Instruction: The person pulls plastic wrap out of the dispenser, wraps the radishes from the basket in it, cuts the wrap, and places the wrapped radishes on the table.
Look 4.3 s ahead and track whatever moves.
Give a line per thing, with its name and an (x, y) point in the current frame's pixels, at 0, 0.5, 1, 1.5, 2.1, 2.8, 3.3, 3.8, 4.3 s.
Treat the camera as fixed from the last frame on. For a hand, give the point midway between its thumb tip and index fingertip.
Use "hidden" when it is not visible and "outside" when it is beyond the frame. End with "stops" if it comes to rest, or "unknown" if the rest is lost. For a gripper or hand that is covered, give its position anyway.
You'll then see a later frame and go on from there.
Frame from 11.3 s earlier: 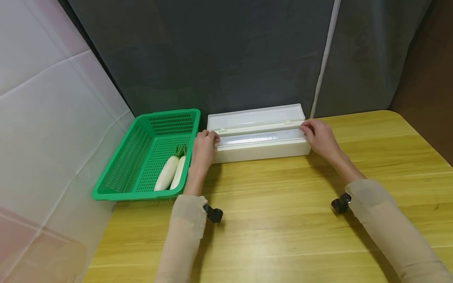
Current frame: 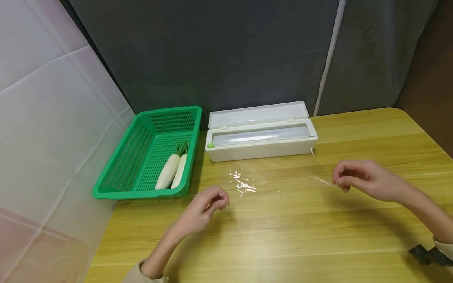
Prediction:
clear plastic wrap sheet: (271, 175) (268, 178) (267, 180) stops
left hand: (217, 203) (215, 207) (213, 209) (213, 212) (213, 215) (215, 211) (214, 212) (214, 200) (210, 184)
right hand: (325, 182) (316, 200) (310, 208) (309, 211) (304, 209) stops

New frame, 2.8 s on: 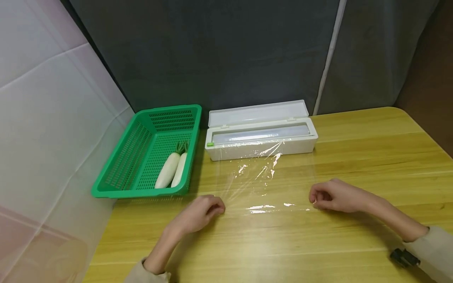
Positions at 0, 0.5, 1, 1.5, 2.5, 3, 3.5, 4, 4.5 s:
left hand: (214, 210) (214, 211) (214, 199) (210, 183) (180, 160) (168, 154) (163, 148) (161, 148) (158, 151)

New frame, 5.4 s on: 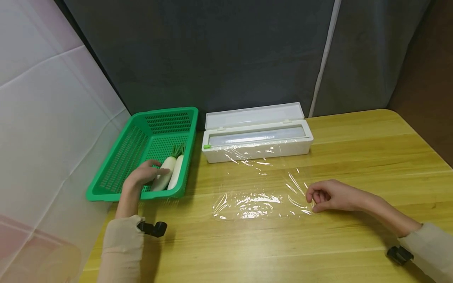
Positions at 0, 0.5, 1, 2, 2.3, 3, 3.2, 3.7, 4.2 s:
white radish with green top: (165, 172) (164, 172) (162, 165) (166, 147) (171, 145) (179, 145) (182, 144) (194, 144) (218, 146)
left hand: (156, 168) (157, 175) (154, 163) (158, 145) (163, 144) (171, 143) (173, 143) (185, 143) (208, 149)

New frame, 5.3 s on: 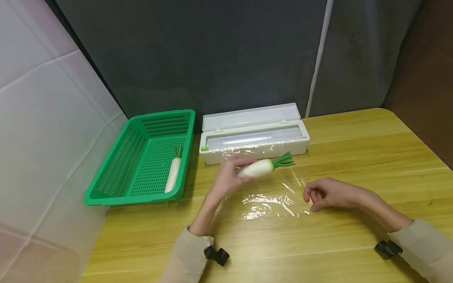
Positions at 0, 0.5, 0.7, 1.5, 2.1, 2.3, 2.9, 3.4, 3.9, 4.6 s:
white radish with green top: (258, 168) (264, 178) (265, 179) (264, 181) (265, 186) (264, 184) (261, 185) stops
left hand: (246, 171) (253, 178) (253, 181) (251, 182) (250, 188) (248, 185) (241, 187) (223, 189) (213, 201) (212, 229)

